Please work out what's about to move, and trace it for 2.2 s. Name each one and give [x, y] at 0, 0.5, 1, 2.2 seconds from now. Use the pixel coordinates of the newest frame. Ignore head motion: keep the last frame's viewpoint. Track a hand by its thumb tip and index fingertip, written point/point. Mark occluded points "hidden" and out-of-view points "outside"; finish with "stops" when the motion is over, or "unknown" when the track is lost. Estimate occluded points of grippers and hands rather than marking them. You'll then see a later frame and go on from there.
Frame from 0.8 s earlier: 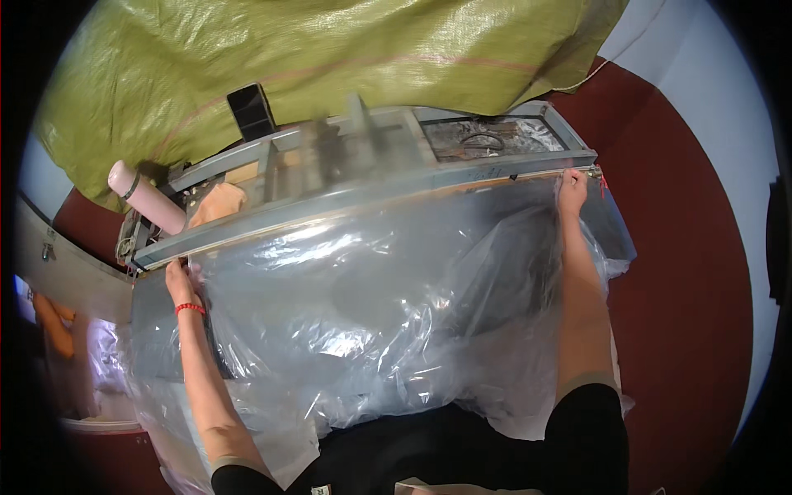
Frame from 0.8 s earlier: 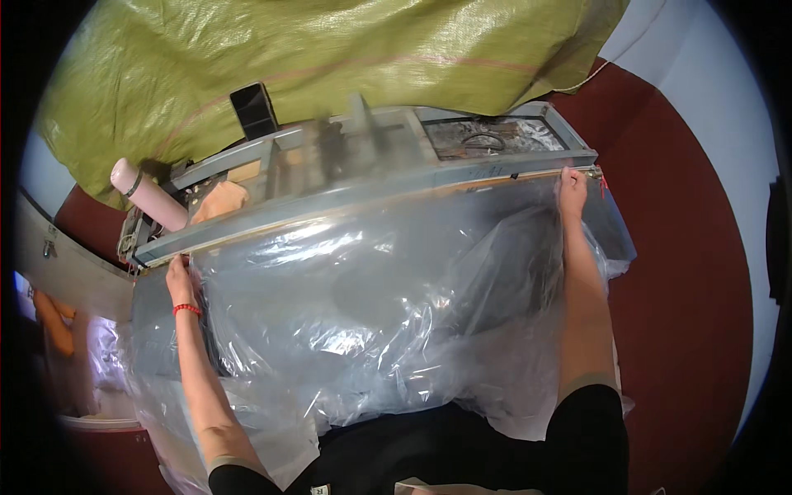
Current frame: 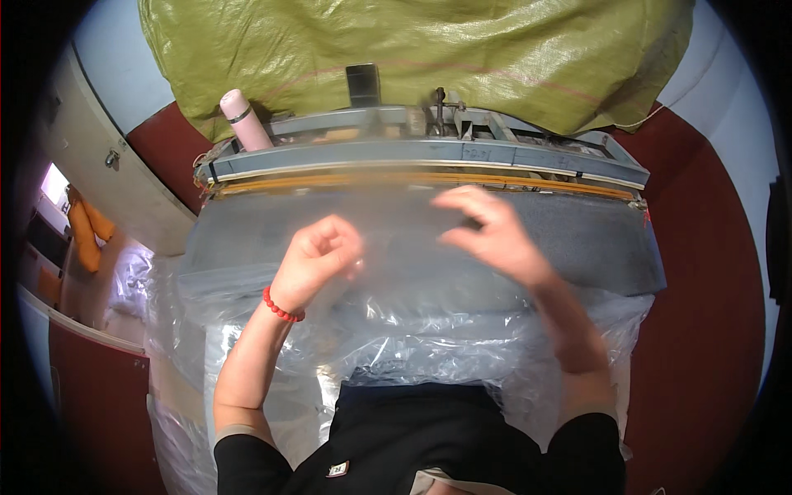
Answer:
clear plastic sheet: [390, 291] [363, 308] [404, 311] [473, 286]
left hand: [361, 246]/[357, 245] [352, 254]/[337, 263] [232, 319]/[236, 311] [284, 225]/[287, 218]
right hand: [449, 234]/[443, 208] [362, 255]/[355, 244] [574, 201]/[569, 197] [648, 239]/[650, 245]

